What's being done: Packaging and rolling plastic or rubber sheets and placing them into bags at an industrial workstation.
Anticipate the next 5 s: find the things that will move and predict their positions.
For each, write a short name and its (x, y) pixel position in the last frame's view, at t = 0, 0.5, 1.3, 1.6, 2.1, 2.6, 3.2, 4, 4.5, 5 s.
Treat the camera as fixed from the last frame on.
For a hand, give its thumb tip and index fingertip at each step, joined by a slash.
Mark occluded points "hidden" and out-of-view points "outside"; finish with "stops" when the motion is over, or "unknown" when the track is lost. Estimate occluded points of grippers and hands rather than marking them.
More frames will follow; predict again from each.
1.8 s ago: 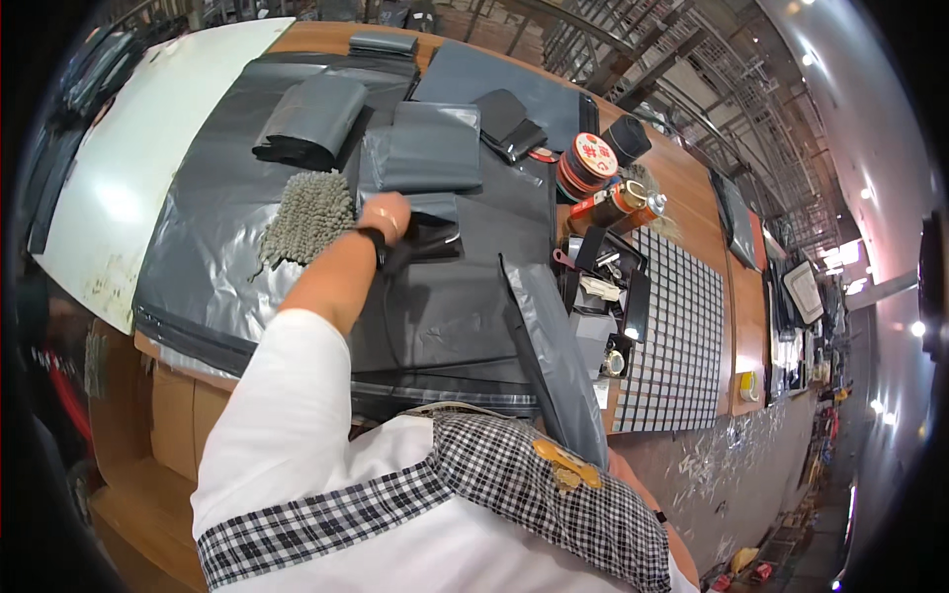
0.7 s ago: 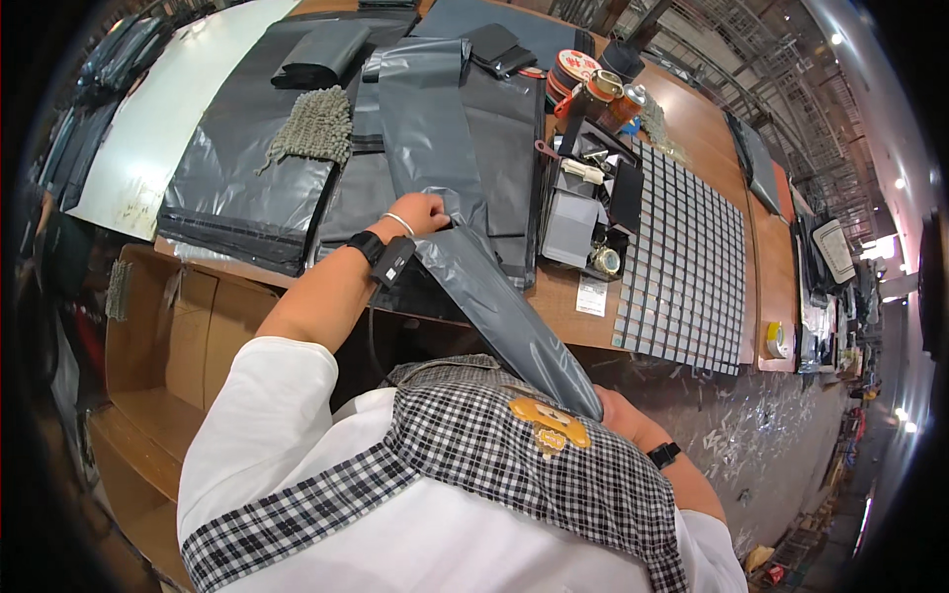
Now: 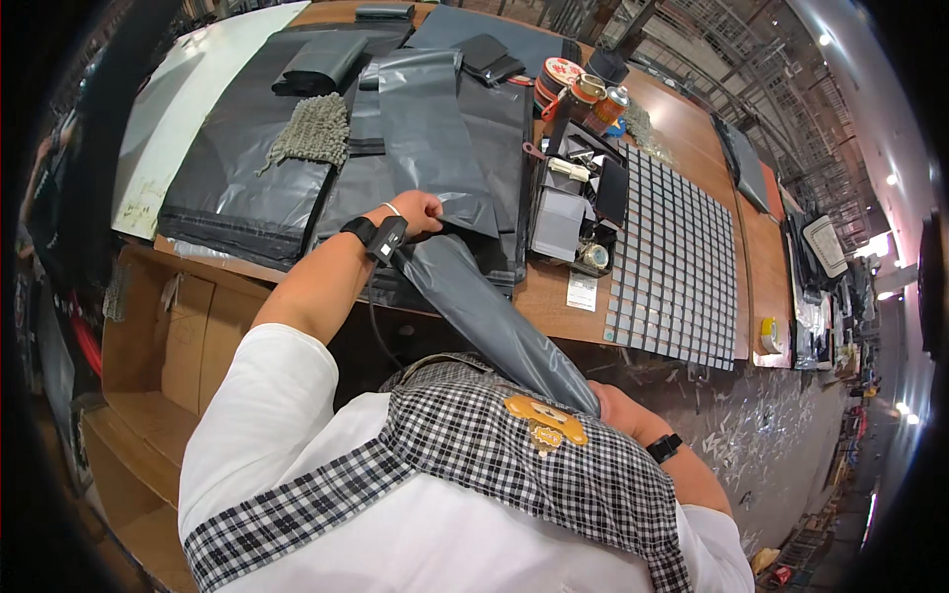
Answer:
long plastic-wrapped roll: (497, 322) (531, 313) (536, 311) (537, 333) (603, 320) hidden hidden hidden hidden hidden
gray plastic mailing bag: (433, 142) (453, 132) (445, 138) (468, 163) (621, 135) (669, 295) (657, 310) (661, 327) stops
left hand: (438, 226)/(431, 222) (478, 238)/(481, 229) (502, 276)/(506, 268) (478, 328)/(469, 331) (588, 285)/(605, 275) (531, 406)/(538, 406) (537, 414)/(523, 412) (573, 371)/(597, 394) (565, 369)/(583, 388) (561, 369)/(581, 388)
right hand: (573, 430)/(569, 396) (568, 407)/(569, 382) (575, 372)/(549, 354) (563, 379)/(548, 360) (613, 382)/(607, 314) (598, 390)/(605, 376) (591, 378)/(586, 368) (596, 437)/(599, 432) (603, 429)/(607, 419) (608, 425)/(612, 423)

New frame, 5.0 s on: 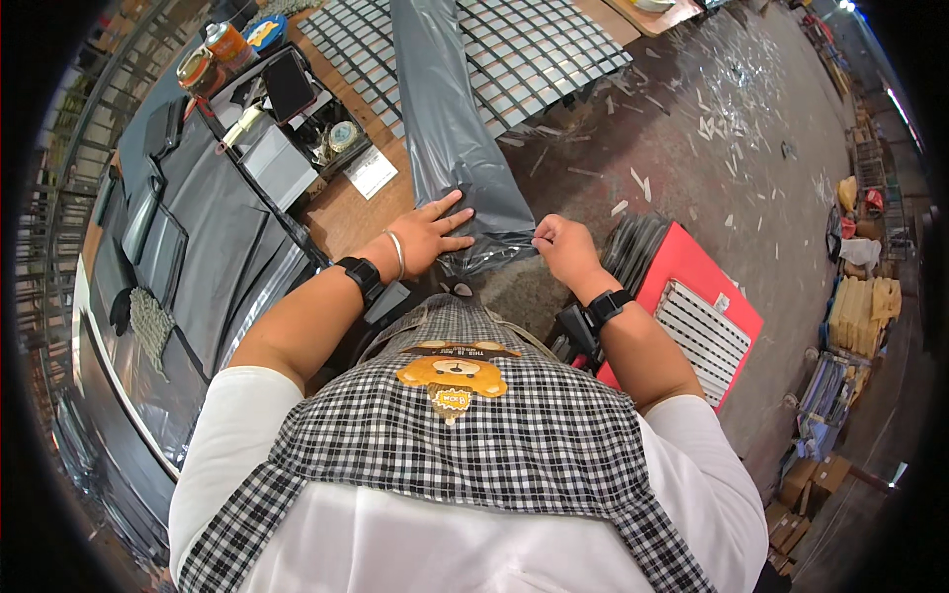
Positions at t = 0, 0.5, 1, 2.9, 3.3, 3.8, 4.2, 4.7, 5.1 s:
gray plastic mailing bag: (448, 126) (443, 119) (425, 88) (346, 48) stops
white shipping label: (369, 172) (369, 172) (369, 172) (428, 132) (424, 141) (418, 148) (401, 175) (410, 203) (499, 64)
left hand: (431, 248)/(470, 241) (426, 253)/(468, 241) (413, 206)/(420, 223) (391, 183)/(391, 180) (383, 189)/(386, 193) (387, 182)/(389, 189) (392, 181)/(395, 186) (399, 193)/(397, 198) (321, 272)/(320, 277)
right hand: (538, 243)/(540, 236) (555, 247)/(540, 221) (492, 190)/(502, 196) (428, 159)/(420, 161) (427, 168)/(416, 167) (437, 160)/(444, 142) (452, 147)/(447, 156) (418, 187)/(417, 184) (501, 116)/(495, 99)

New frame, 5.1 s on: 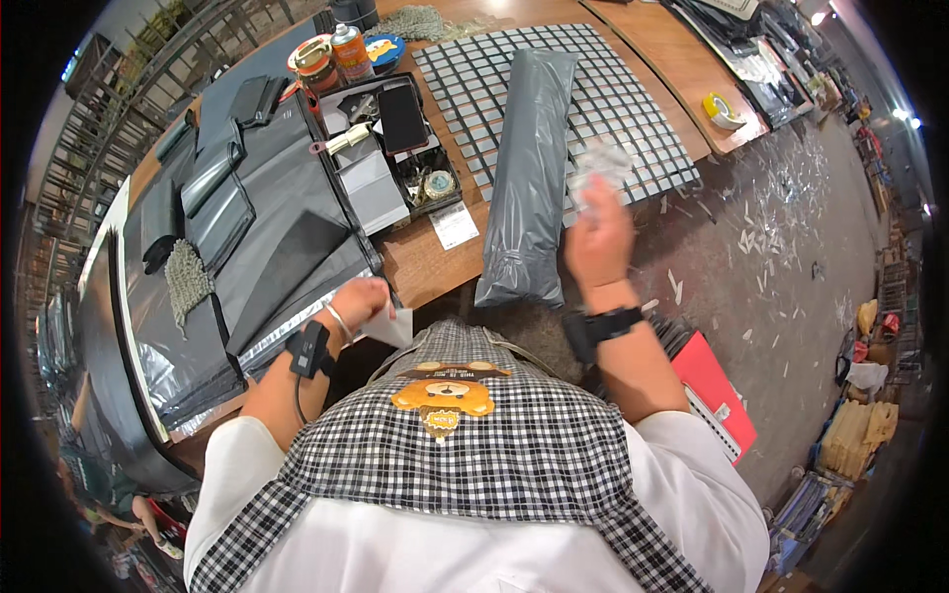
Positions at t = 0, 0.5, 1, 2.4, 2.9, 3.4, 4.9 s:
gray plastic mailing bag: (531, 175) (522, 161) (517, 237) hidden hidden hidden hidden
gray and black grid mat: (581, 119) (581, 119) (581, 119) (581, 119) (581, 119) (577, 104) (576, 81)
small black card: hidden hidden hidden hidden hidden (316, 171) (528, 126)
left hand: (387, 301)/(385, 305) (355, 345)/(354, 342) (470, 261)/(464, 259) (361, 171)/(355, 177) (343, 175)/(338, 182) (310, 162)/(302, 171) (545, 218)/(529, 195)
right hand: (588, 216)/(587, 199) (500, 248)/(515, 192) (600, 309)/(587, 262) (527, 274)/(528, 277) (595, 238)/(600, 231) (632, 209)/(626, 189) (614, 192)/(620, 164)

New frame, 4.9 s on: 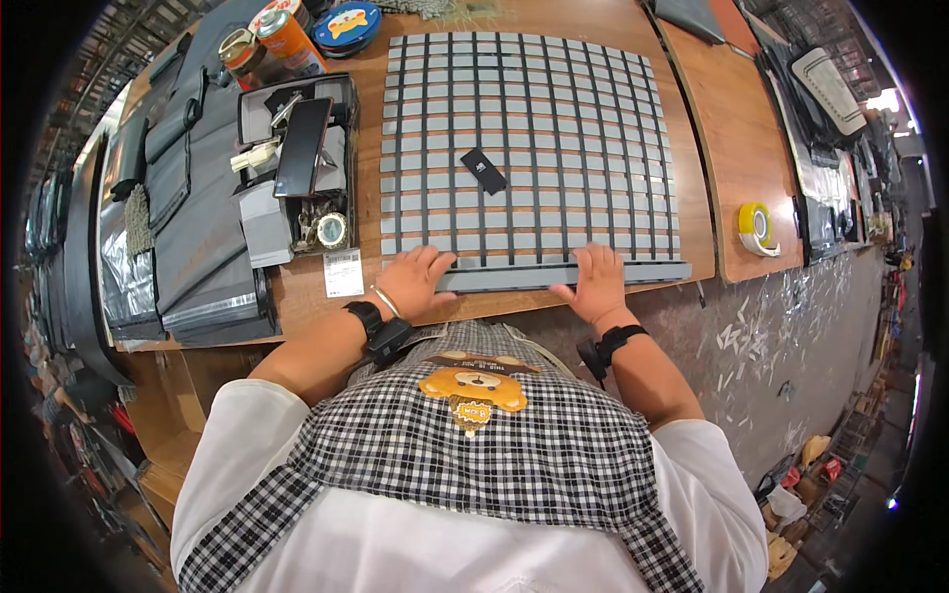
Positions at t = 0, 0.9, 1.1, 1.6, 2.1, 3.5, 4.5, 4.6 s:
gray and black grid mat: (528, 160) (531, 161) (529, 152) (521, 105) (520, 72) (532, 227) (470, 211) (468, 211)
left hand: (451, 293)/(445, 258) (440, 294)/(449, 280) (438, 259)/(439, 248) (465, 135)/(453, 93) (454, 114)/(453, 75) outside (187, 194)/(189, 188) (186, 193)/(187, 187)
right hand: (555, 287)/(580, 257) (560, 276)/(579, 238) (552, 274)/(568, 231) (552, 158)/(568, 124) (568, 126)/(578, 89) (553, 260)/(556, 205) (566, 251)/(552, 197) (566, 252)/(552, 199)

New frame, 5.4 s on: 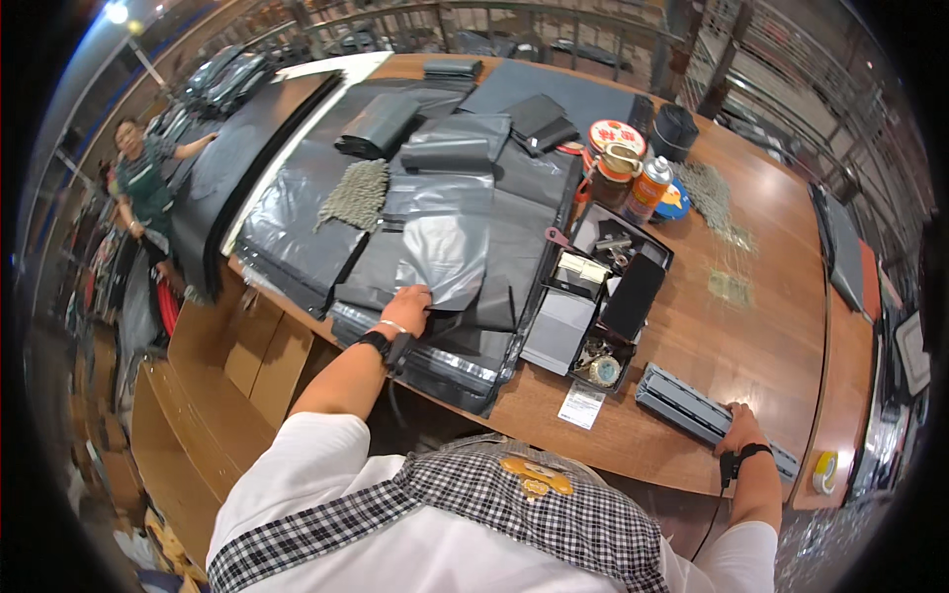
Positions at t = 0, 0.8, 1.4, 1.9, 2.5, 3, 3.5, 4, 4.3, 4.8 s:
gray and black grid mat: (707, 417) (662, 423) (478, 402) (495, 406) (509, 449) (494, 384) (499, 346) (493, 428) (474, 340) hidden
gray plastic mailing bag: (445, 245) (454, 238) (445, 235) (430, 231) (453, 262) (421, 222) (451, 140) (466, 242) (454, 143) (473, 272)
left hand: (426, 313)/(431, 302) (444, 327)/(445, 317) (445, 317)/(443, 312) (454, 300)/(449, 299) (476, 405)/(479, 396) (464, 357)/(479, 342) (472, 282)/(478, 262) (488, 401)/(498, 393) (470, 310)/(482, 293) (469, 430)/(459, 427)
right hand: (718, 454)/(729, 410) (654, 504)/(681, 462) (496, 479)/(513, 446) (484, 464)/(506, 446) (493, 394)/(497, 394) (497, 486)/(514, 441) (489, 398)/(509, 346) (482, 385)/(493, 362) (460, 384)/(487, 334) (480, 418)/(489, 411)

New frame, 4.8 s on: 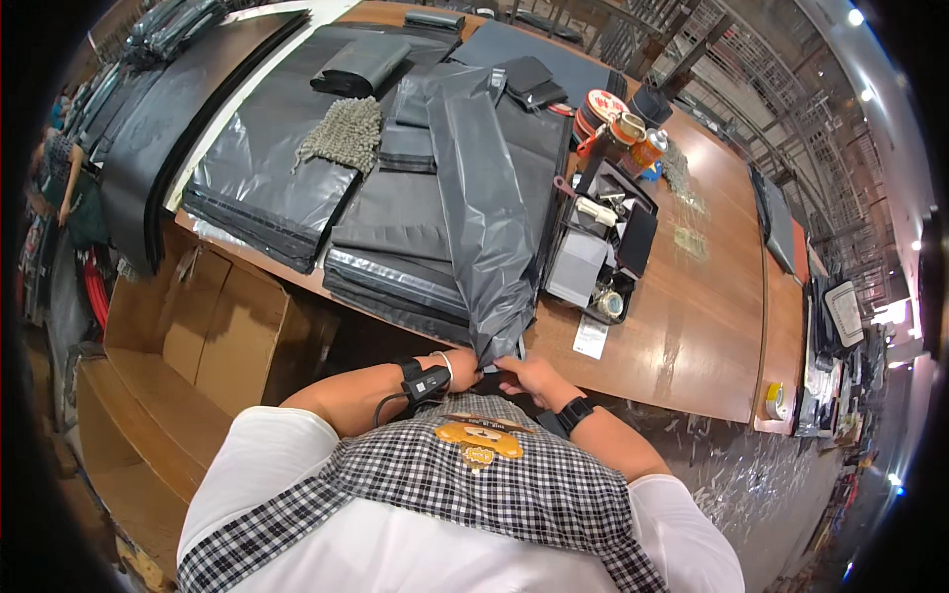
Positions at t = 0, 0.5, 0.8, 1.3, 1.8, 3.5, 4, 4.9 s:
gray plastic mailing bag: (482, 215) (481, 246) (488, 262) (487, 267) (489, 267) (463, 220) (482, 209) (468, 331)
left hand: (481, 377)/(466, 376) (465, 409)/(465, 400) (454, 351)/(491, 330) (462, 368)/(500, 367) (458, 373)/(493, 372) (431, 307)/(426, 306) (454, 272)/(451, 273) (430, 274)/(460, 245)
right hand: (500, 361)/(501, 354) (535, 350)/(542, 338) (544, 371)/(545, 373) (549, 389)/(546, 380) (579, 449)/(581, 447) (573, 348)/(574, 331) (478, 304)/(477, 290) (528, 415)/(550, 381)

